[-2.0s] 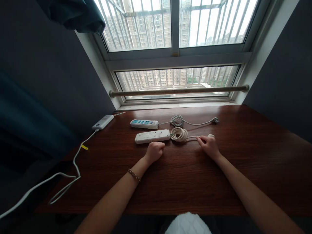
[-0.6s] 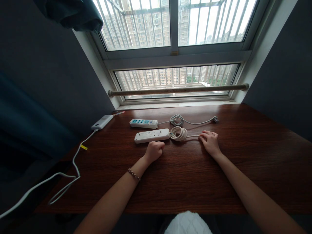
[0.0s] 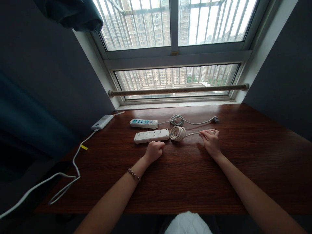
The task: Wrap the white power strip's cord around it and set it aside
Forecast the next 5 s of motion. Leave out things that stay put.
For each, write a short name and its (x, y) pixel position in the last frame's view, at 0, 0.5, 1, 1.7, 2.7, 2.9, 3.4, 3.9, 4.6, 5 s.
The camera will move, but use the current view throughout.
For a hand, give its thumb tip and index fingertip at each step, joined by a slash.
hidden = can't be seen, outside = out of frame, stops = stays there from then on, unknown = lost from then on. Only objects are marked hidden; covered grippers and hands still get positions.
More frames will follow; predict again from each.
white power strip with cord: (152, 136) (151, 136) (148, 136) (148, 136) (151, 137) (147, 136) (135, 120) (153, 123) (151, 113) (153, 112)
left hand: (160, 148)/(162, 152) (166, 146)/(170, 143) (175, 137)/(172, 136) (166, 126)/(169, 132) (166, 114)/(170, 113) (172, 117)/(171, 121) (165, 127)/(159, 104) (175, 132)/(178, 109) (163, 116)/(161, 102) (165, 113)/(163, 100)
right hand: (201, 135)/(199, 133) (199, 134)/(197, 132) (187, 127)/(183, 127) (169, 128)/(169, 131) (170, 122)/(166, 108) (171, 118)/(170, 107) (182, 107)/(183, 99) (188, 110)/(190, 100) (189, 97)/(182, 100) (186, 98)/(181, 99)

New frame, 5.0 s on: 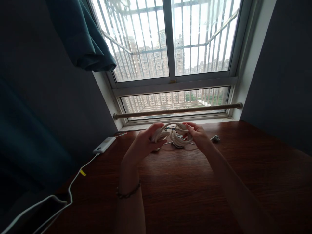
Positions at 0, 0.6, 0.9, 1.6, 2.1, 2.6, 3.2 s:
white power strip with cord: (156, 136) (156, 140) (155, 145) (157, 146) (155, 142) (153, 133) (153, 132)
left hand: (167, 141)/(164, 128) (169, 146)/(168, 133) (173, 145)/(171, 134) (179, 146)/(177, 127) (172, 132)/(170, 119) (163, 127)/(156, 116) (164, 134)/(159, 118)
right hand: (185, 125)/(181, 125) (193, 126)/(190, 117) (188, 129)/(188, 116) (199, 127)/(201, 110) (192, 128)/(204, 108) unknown

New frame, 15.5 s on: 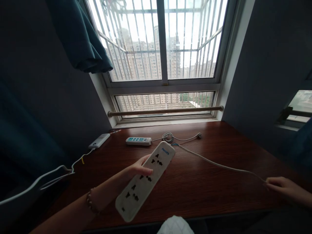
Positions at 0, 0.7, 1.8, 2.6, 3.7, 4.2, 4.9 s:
white power strip with cord: (146, 179) (146, 164) (176, 143) (174, 129) (168, 138) (165, 137) (166, 137)
left hand: (152, 173)/(165, 161) (149, 153)/(158, 145) (181, 149)/(183, 143) (178, 134)/(174, 130) (172, 131)/(172, 130) (167, 128)/(169, 129) (170, 129)/(168, 130)
right hand: (267, 179)/(276, 187) (201, 177)/(194, 172) unknown

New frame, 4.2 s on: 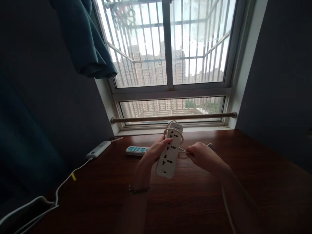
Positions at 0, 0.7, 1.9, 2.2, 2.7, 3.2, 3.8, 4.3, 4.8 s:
white power strip with cord: (170, 150) (171, 150) (187, 190) (204, 215) (183, 158) (146, 136) (175, 149) (193, 179) (183, 147)
left hand: (173, 139)/(175, 140) (176, 140)/(174, 140) (188, 191)/(195, 183) (188, 233)/(214, 214) (191, 152)/(194, 155) (150, 130)/(139, 131) (181, 149)/(174, 143) (193, 184)/(201, 174) (187, 153)/(194, 146)
right hand: (188, 153)/(190, 158) (190, 155)/(194, 159) (195, 197)/(193, 175) (219, 206)/(207, 187) (185, 148)/(186, 153) (183, 180)/(186, 176) (193, 166)/(201, 172) (198, 149)/(194, 147) (184, 148)/(185, 153)

